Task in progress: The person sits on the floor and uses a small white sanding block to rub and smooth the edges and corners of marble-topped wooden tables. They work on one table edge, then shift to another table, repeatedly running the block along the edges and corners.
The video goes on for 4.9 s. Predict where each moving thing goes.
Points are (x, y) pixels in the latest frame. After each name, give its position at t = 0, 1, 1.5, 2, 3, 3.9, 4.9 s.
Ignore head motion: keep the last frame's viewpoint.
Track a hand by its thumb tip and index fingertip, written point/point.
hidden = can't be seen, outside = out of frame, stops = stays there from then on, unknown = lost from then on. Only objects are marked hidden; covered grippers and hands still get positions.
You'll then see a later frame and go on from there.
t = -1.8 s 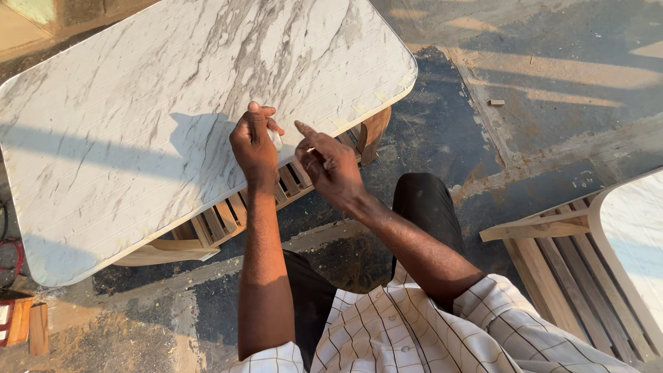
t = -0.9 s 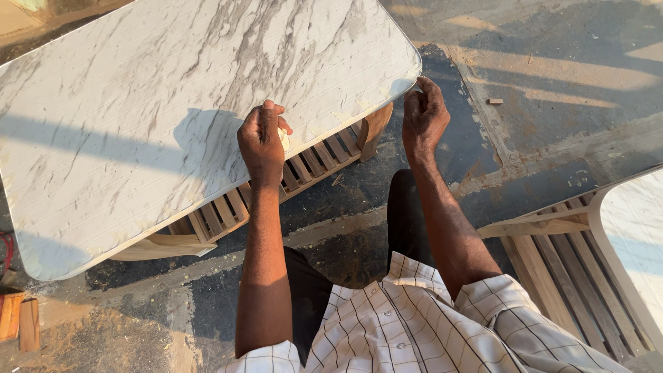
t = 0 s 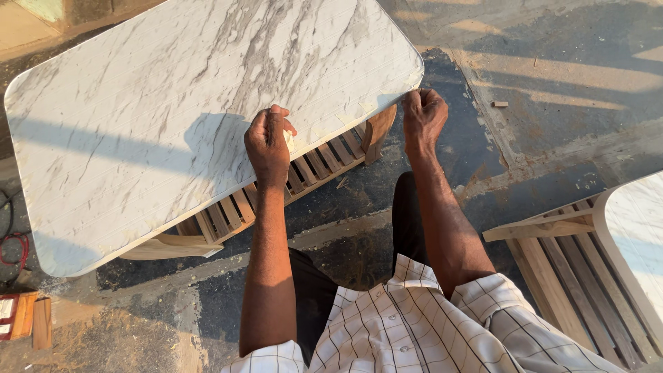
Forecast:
small flat white scraper: hidden (398, 106) (408, 98) (419, 88) (415, 90) hidden (416, 84)
left hand: (275, 108)/(290, 115) (276, 112)/(288, 116) (273, 112)/(290, 123) (282, 104)/(297, 123) (279, 108)/(295, 122) (270, 115)/(284, 129) (277, 114)/(293, 127)
right hand: (409, 87)/(407, 96) (402, 102)/(394, 96) (294, 152)/(285, 137) (421, 91)/(407, 82) (417, 92)/(416, 81) (405, 98)/(407, 92) (411, 88)/(414, 79)

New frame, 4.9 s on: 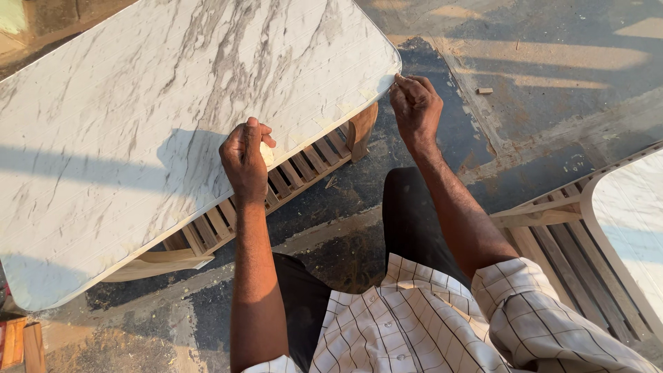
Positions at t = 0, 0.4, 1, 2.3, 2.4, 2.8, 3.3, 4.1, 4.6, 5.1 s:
cream-colored lump of putty: (266, 154) (267, 153) (266, 153) (264, 147) (264, 144) (266, 142) stops
small flat white scraper: (397, 80) (394, 89) (391, 92) hidden hidden hidden hidden (398, 59) stops
left hand: (252, 123)/(271, 134) (253, 121)/(271, 132) (254, 121)/(271, 133) (233, 112)/(266, 130) (239, 112)/(272, 130) (240, 112)/(273, 127) (241, 110)/(273, 125) (241, 110)/(274, 123) stops
right hand: (392, 84)/(394, 74) (398, 81)/(399, 76) (397, 87)/(396, 82) (325, 131)/(317, 129) (386, 71)/(380, 69) (406, 60)/(400, 64) (404, 57)/(402, 63) (403, 57)/(402, 54) (395, 66)/(388, 56) (401, 62)/(394, 62)

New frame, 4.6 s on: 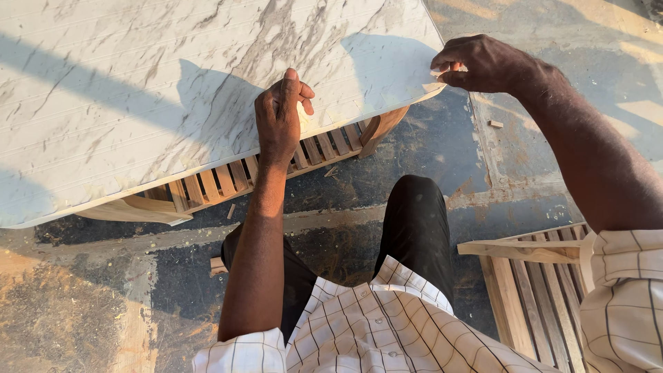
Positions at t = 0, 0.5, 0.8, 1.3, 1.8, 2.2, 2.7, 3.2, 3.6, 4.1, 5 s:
cream-colored lump of putty: (301, 116) (303, 114) (303, 114) (303, 113) (301, 113) (300, 114) (291, 109) (295, 100) (289, 112) (301, 122) (291, 104)
small flat white scraper: (439, 73) (440, 76) (434, 82) (440, 78) (447, 69) (439, 85) (430, 102) (311, 128) (418, 92) (435, 81) (463, 64)
left hand: (290, 75)/(311, 99) (291, 73)/(313, 98) (290, 75)/(312, 99) (289, 74)/(312, 97) (288, 75)/(310, 98) (289, 76)/(310, 99) (276, 83)/(294, 81) (281, 96)/(291, 64) (277, 80)/(294, 85) (311, 88)/(311, 91) (312, 88)/(314, 91)
right hand: (439, 80)/(434, 68) (445, 78)/(437, 76) (439, 80)/(434, 76) (442, 83)/(436, 75) (454, 71)/(447, 67) (458, 83)/(453, 82) (427, 109)/(427, 109) (330, 132)/(333, 145) (399, 89)/(400, 76) (440, 71)/(442, 68) (445, 72)/(449, 65)

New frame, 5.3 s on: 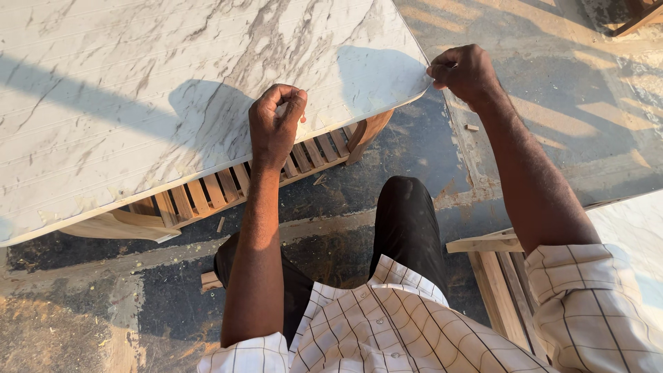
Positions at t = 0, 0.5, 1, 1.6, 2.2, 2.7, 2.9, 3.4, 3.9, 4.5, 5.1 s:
cream-colored lump of putty: (283, 110) (283, 108) (276, 116) (283, 127) (277, 96) (282, 111) (286, 116) (289, 110) (290, 110) (291, 113) (283, 119)
small flat white scraper: (431, 78) (436, 81) (421, 103) (400, 131) (278, 99) (370, 97) (393, 89) (397, 88) (397, 93) (404, 83) (394, 95)
left hand: (302, 93)/(303, 98) (304, 93)/(305, 97) (296, 102)/(298, 106) (271, 96)/(289, 98) (249, 86)/(269, 69) (278, 81)/(290, 88) (280, 83)/(297, 110) (286, 80)/(298, 102) (286, 82)/(298, 102) (287, 84)/(300, 104) (279, 90)/(292, 107)
right hand: (429, 72)/(429, 70) (441, 65)/(440, 75) (432, 72)/(423, 80) (404, 126)/(404, 128) (279, 109)/(288, 75) (360, 101)/(352, 86) (396, 83)/(388, 80) (398, 90)/(391, 82) (394, 91)/(390, 89) (407, 83)/(402, 76) (401, 100)/(391, 88)

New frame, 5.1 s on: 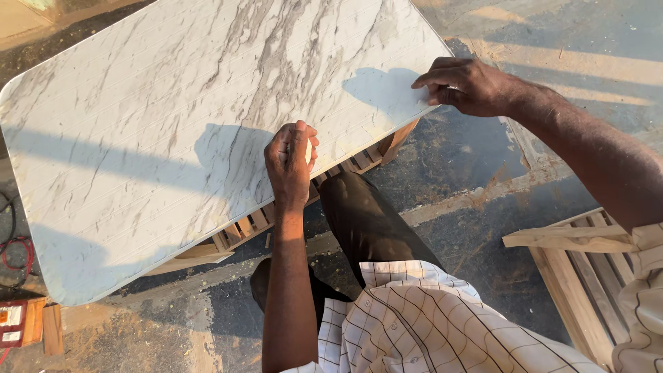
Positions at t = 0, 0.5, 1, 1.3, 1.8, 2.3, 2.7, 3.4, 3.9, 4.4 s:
cream-colored lump of putty: (308, 151) (301, 155) (304, 160) (358, 165) (370, 166) (380, 190) (333, 169) (309, 147) stops
small flat white scraper: (425, 97) (424, 103) (407, 132) (396, 151) (376, 184) hidden hidden (427, 113) (425, 113) (421, 115)
left hand: (298, 125)/(315, 136) (292, 130)/(306, 143) (293, 134)/(310, 144) (354, 165)/(363, 151) (331, 152)/(375, 157) (371, 161)/(388, 173) (353, 154)/(359, 145) (330, 131)/(330, 121) stops
right hand: (433, 101)/(420, 90) (432, 116)/(411, 88) (433, 119)/(440, 115) (368, 225)/(347, 207) (393, 201)/(379, 189) (386, 204)/(389, 168) (440, 122)/(440, 97) (429, 119)/(431, 123) (425, 120)/(430, 112) (416, 117)/(425, 118)

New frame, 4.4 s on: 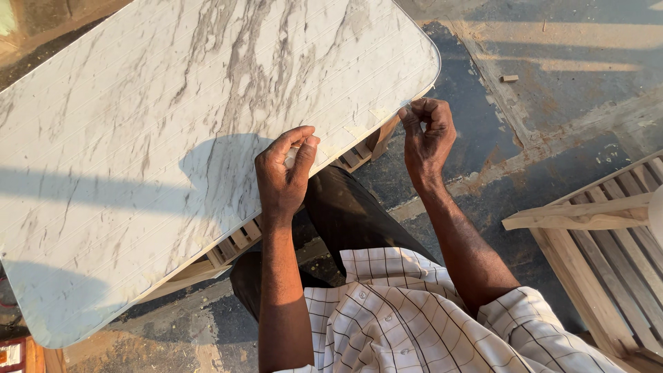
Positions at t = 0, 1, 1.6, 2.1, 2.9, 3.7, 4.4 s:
cream-colored lump of putty: (291, 157) (289, 159) (288, 160) (287, 159) (285, 161) (375, 198) (282, 185)
small flat white scraper: (408, 108) (420, 103) (415, 106) (419, 101) (400, 115) (398, 109) (395, 100)
left hand: (312, 140)/(312, 128) (309, 141)/(308, 130) (308, 142)/(308, 130) (309, 143)/(308, 131) (306, 144)/(306, 131) (318, 201)/(331, 159) (266, 163)/(266, 138)
right hand: (403, 111)/(412, 111) (417, 112)/(423, 108) (428, 109)/(434, 102) (419, 104)/(421, 97) (406, 109)/(400, 113) (381, 210)/(361, 180) (387, 105)/(375, 100)

